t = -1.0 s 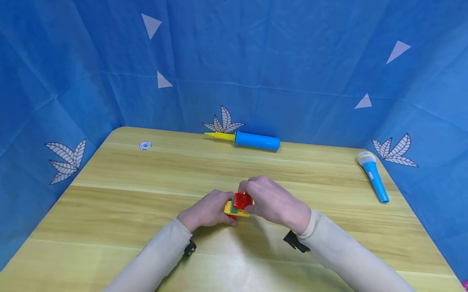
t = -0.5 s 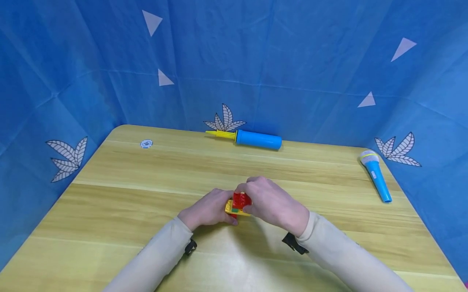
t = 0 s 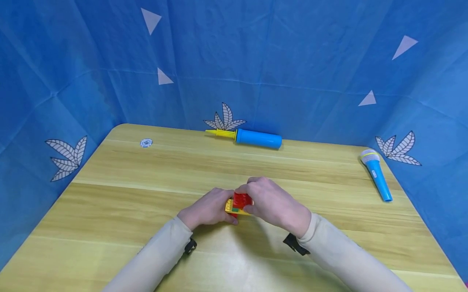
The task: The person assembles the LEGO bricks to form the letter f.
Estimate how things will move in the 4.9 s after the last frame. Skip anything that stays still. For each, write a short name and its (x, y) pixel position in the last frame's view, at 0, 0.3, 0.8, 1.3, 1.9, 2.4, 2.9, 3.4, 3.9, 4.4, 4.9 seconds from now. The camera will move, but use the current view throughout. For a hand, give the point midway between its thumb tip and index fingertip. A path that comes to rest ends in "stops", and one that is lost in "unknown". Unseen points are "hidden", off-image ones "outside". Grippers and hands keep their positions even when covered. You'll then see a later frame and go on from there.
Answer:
red LEGO brick: (242, 200) (241, 200) (242, 200) (241, 200) (243, 200) (242, 206) (242, 206) (241, 196) (243, 189) (246, 185) (245, 189)
red, yellow and green LEGO stack: (234, 211) (234, 210) (234, 210) (234, 211) (234, 211) (235, 211) (237, 212) (240, 209) (243, 206) stops
left hand: (243, 212) (243, 212) (244, 212) (243, 211) (243, 212) (244, 212) (246, 214) (251, 214) (247, 219) (249, 203) (244, 202)

